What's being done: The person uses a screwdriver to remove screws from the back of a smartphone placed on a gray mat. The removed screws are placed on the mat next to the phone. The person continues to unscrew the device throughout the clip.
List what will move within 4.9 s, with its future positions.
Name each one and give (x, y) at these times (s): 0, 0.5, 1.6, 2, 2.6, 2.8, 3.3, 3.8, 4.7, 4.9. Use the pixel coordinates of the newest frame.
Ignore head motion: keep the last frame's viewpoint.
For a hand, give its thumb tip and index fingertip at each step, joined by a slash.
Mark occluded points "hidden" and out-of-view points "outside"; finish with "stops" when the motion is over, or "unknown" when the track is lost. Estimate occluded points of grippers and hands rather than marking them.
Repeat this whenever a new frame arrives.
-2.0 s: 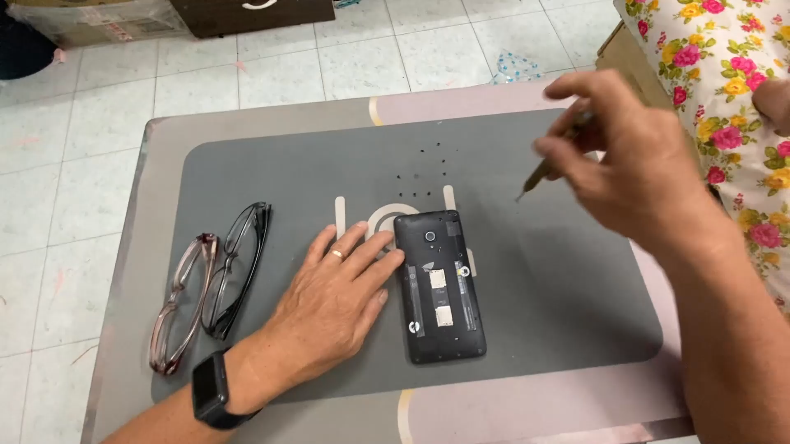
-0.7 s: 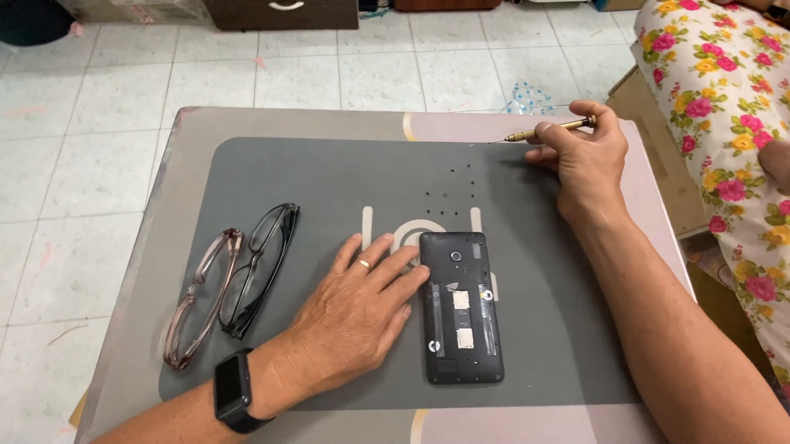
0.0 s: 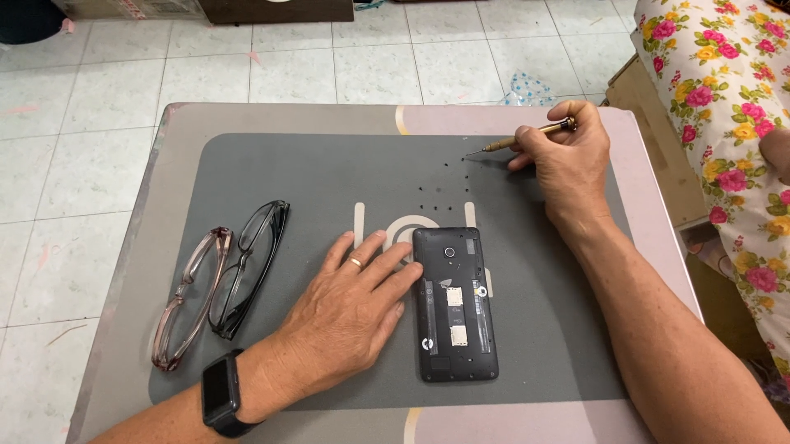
gold precision screwdriver: (525, 137) (535, 143) (546, 209) (545, 211) (545, 210) (545, 210) (544, 214) (546, 218) (541, 214) (540, 214)
tiny black screw: (463, 159) (473, 158) (480, 228) (481, 230) (480, 228) (481, 228) (482, 230) (484, 231) (478, 229) (478, 229)
right hand: (522, 134)/(549, 117) (533, 137)/(559, 110) (541, 206)/(559, 170) (541, 209)/(558, 167) (541, 209)/(558, 170) (539, 212)/(557, 169) (535, 222)/(556, 174) (540, 225)/(557, 179) (536, 204)/(547, 182) (536, 203)/(547, 181)

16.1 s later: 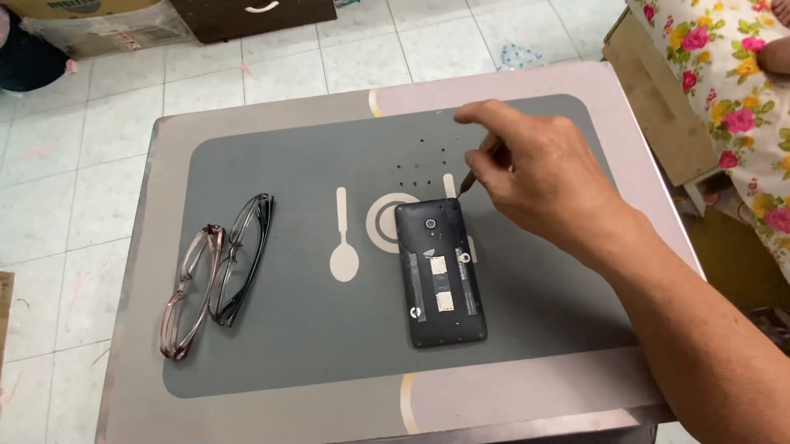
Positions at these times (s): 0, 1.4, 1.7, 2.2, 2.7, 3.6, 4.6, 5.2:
gold precision screwdriver: (479, 165) (514, 173) (515, 174) (513, 175) (501, 185) (500, 186) (522, 161) (521, 163)
left hand: (678, 263)/(736, 187) (423, 259)/(418, 211) (422, 259)/(417, 212) (422, 259)/(417, 212) (422, 260)/(418, 213) (422, 260)/(419, 217) (454, 236)/(446, 193) (463, 229)/(452, 191)
right hand: (483, 155)/(458, 122) (509, 164)/(511, 142) (509, 163)/(510, 144) (508, 160)/(511, 145) (502, 179)/(500, 151) (489, 184)/(503, 140) (526, 153)/(534, 115) (523, 156)/(532, 113)

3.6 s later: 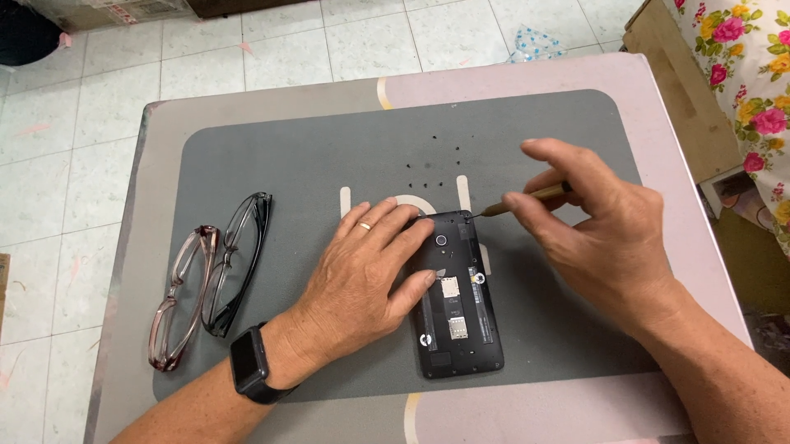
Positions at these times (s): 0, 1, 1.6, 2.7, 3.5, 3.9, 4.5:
gold precision screwdriver: (523, 200) (546, 169) (544, 171) (570, 152) (590, 146) (578, 150) (550, 165)
tiny black screw: (470, 217) (488, 202) (488, 202) (488, 202) (488, 202) (516, 177) (488, 196)
left hand: (431, 276)/(430, 228) (467, 250)/(460, 202) (477, 243)/(466, 200) (469, 204)/(456, 215) (394, 214)/(397, 209) (386, 217)/(390, 215) (420, 252)/(403, 247)
right hand: (510, 196)/(530, 149) (552, 161)/(563, 117) (548, 164)/(560, 115) (573, 141)/(583, 106) (599, 139)/(605, 96) (587, 140)/(593, 103) (555, 155)/(562, 112)

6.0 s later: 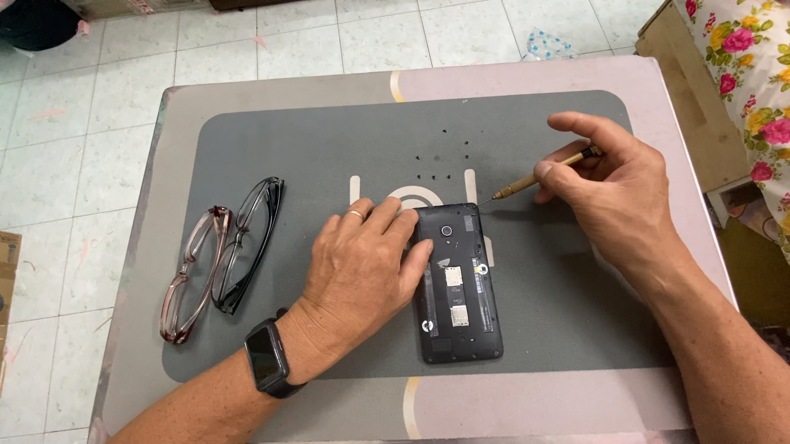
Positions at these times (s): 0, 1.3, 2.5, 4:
gold precision screwdriver: (541, 175) (525, 194) (525, 193) (569, 162)
tiny black screw: (479, 206) (478, 208) (477, 207) (505, 188)
right hand: (539, 168)/(546, 122) (525, 183)/(524, 151) (534, 175)/(537, 135) (569, 133)/(580, 113)

